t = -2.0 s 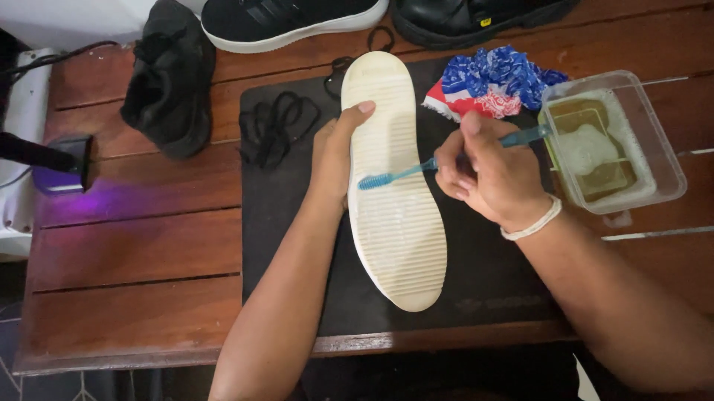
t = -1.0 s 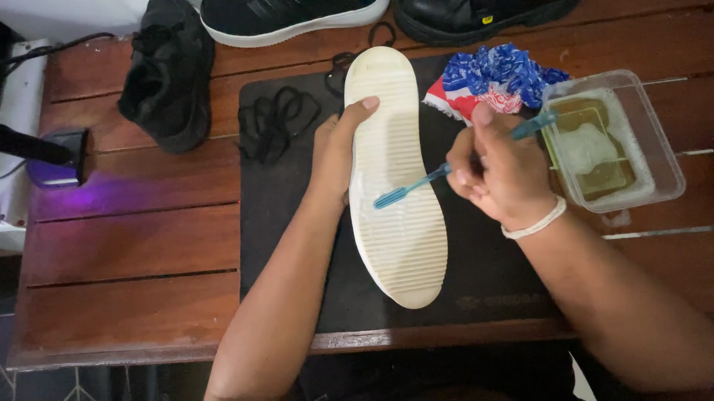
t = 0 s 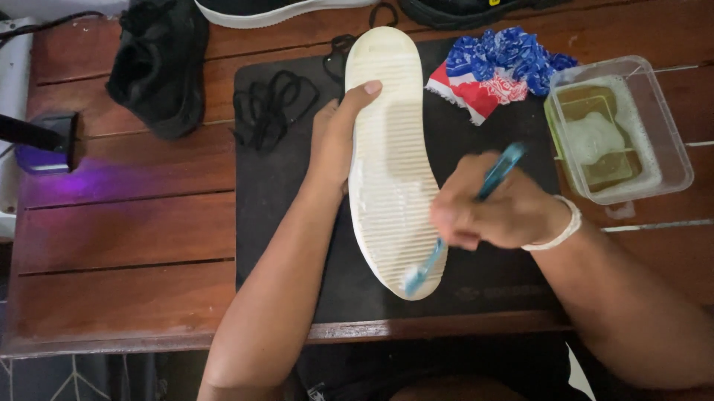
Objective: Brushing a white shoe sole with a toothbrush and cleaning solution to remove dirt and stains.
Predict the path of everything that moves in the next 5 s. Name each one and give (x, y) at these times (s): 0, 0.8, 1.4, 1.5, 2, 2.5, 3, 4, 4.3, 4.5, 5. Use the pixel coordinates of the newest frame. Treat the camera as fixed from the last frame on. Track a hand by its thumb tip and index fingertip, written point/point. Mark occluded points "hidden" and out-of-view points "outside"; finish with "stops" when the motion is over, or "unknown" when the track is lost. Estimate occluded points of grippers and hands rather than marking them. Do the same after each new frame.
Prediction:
blue toothbrush: (460, 221) (467, 228) (513, 154) (493, 172) (477, 185) (474, 196) (486, 175) (498, 144) (458, 197) (487, 153) (486, 152)
left hand: (391, 76)/(380, 97) (388, 80)/(378, 99) (379, 84)/(383, 97) (387, 81)/(377, 99) stops
right hand: (427, 207)/(473, 247) (434, 230)/(485, 253) (492, 135)/(517, 177) (465, 158)/(496, 195) (452, 157)/(488, 198) (446, 168)/(486, 207) (467, 149)/(500, 186) (485, 102)/(500, 159) (433, 162)/(470, 211) (472, 108)/(487, 168) (481, 109)/(485, 175)

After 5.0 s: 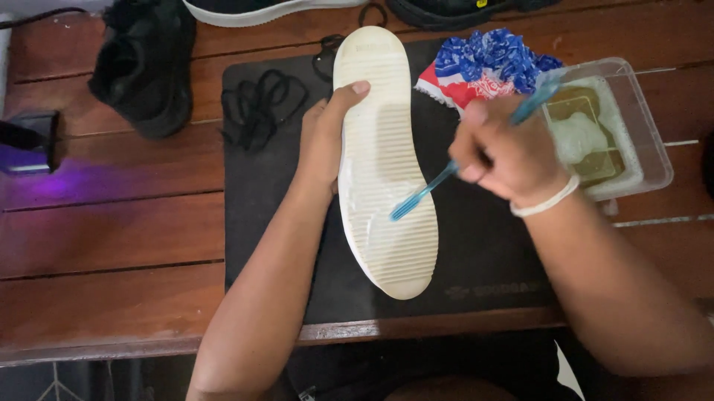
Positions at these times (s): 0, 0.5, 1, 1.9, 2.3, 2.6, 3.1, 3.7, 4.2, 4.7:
blue toothbrush: (474, 151) (456, 168) (442, 175) (431, 189) (445, 182) (447, 203) (453, 179) (436, 200) (435, 224) (440, 232)
left hand: (378, 78)/(368, 96) (378, 79)/(367, 98) (376, 77)/(366, 97) (361, 88)/(375, 98) stops
right hand: (468, 108)/(474, 174) (452, 127)/(455, 188) (442, 134)/(452, 190) (434, 157)/(438, 209) (447, 153)/(443, 206) (443, 196)/(456, 232) (455, 159)/(442, 200) (428, 184)/(442, 229) (418, 206)/(443, 245) (419, 218)/(454, 252)

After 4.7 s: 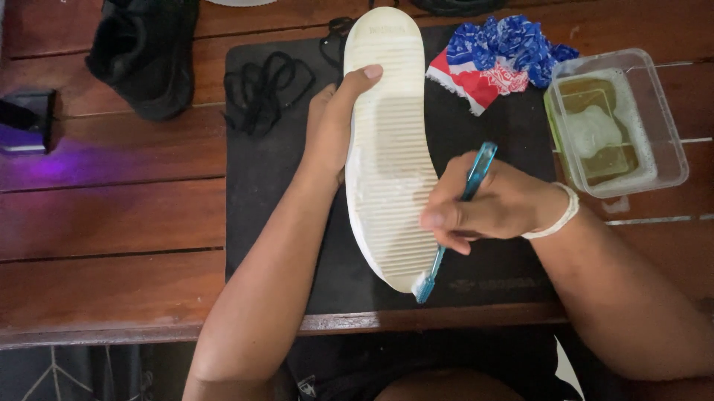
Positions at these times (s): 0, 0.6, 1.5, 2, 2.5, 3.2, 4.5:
blue toothbrush: (453, 225) (473, 160) (467, 168) (450, 189) (465, 200) (496, 157) (482, 172)
right hand: (432, 210)/(465, 246) (479, 116)/(471, 178) (471, 125)/(470, 190) (447, 161)/(462, 212) (448, 173)/(476, 217) (486, 119)/(494, 179) (466, 140)/(487, 196)

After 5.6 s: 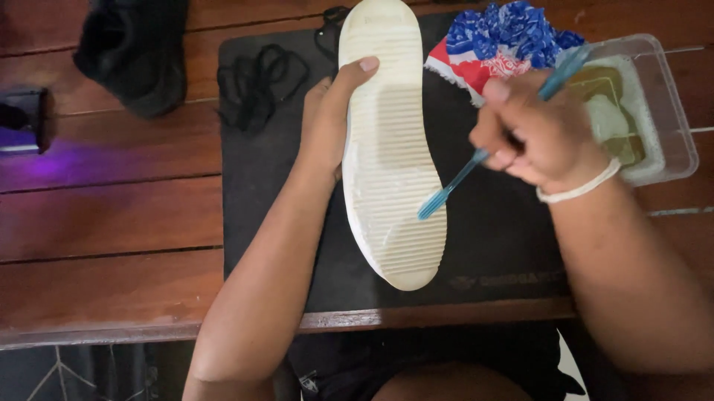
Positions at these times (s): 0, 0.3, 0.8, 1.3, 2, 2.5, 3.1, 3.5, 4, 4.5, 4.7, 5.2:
blue toothbrush: (501, 135) (477, 170) (478, 170) (479, 176) (497, 157) (498, 159) (468, 193) (476, 189) (473, 195) (483, 193) (524, 146) (525, 148)
left hand: (370, 65)/(373, 78) (371, 67)/(382, 80) (370, 67)/(381, 81) (373, 68)/(378, 82) (372, 66)/(381, 76) (352, 60)/(372, 62) stops
right hand: (488, 91)/(502, 155) (463, 137)/(482, 193) (461, 138)/(481, 195) (467, 153)/(484, 199) (487, 130)/(496, 171) (475, 130)/(506, 183) (447, 176)/(486, 212) (459, 173)/(482, 213) (454, 180)/(484, 221) (465, 178)/(495, 219) (509, 123)/(522, 173) (505, 126)/(528, 174)

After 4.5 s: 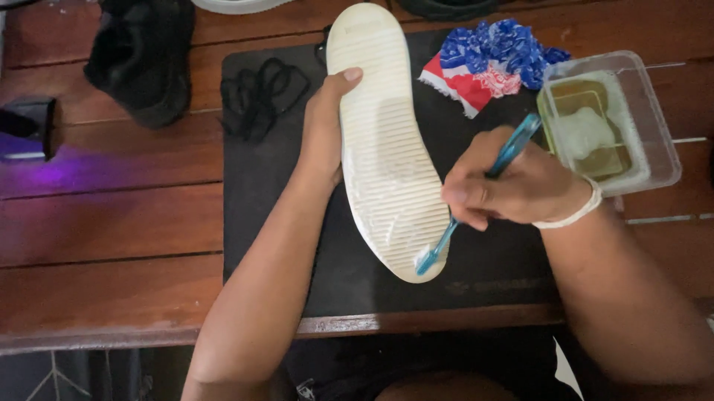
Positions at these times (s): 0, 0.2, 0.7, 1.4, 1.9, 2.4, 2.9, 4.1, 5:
blue toothbrush: (474, 198) (513, 154) (513, 157) (469, 202) (468, 204) (453, 213) (457, 211) (498, 148) (495, 145)
right hand: (456, 184)/(487, 224) (498, 132)/(512, 180) (494, 136)/(517, 181) (450, 197)/(481, 225) (445, 198)/(479, 230) (433, 204)/(467, 237) (432, 204)/(460, 239) (484, 109)/(487, 166) (488, 108)/(481, 159)

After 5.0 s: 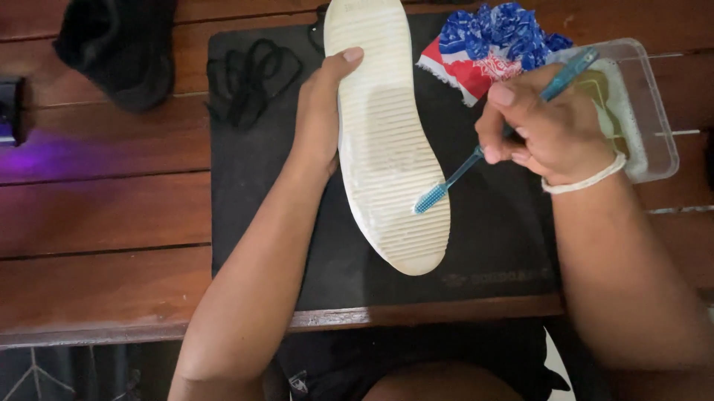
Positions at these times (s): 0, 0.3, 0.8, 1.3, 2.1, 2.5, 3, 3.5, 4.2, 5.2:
blue toothbrush: (501, 135) (468, 169) (478, 171) (489, 173) (458, 192) (461, 202) (469, 190) (460, 211) (520, 131) (483, 152)
right hand: (495, 96)/(485, 149) (464, 148)/(456, 188) (468, 158)/(469, 195) (467, 170)/(486, 205) (436, 183)/(468, 220) (434, 198)/(468, 229) (441, 179)/(485, 214) (429, 211)/(480, 233) (506, 94)/(518, 150) (476, 113)/(488, 168)

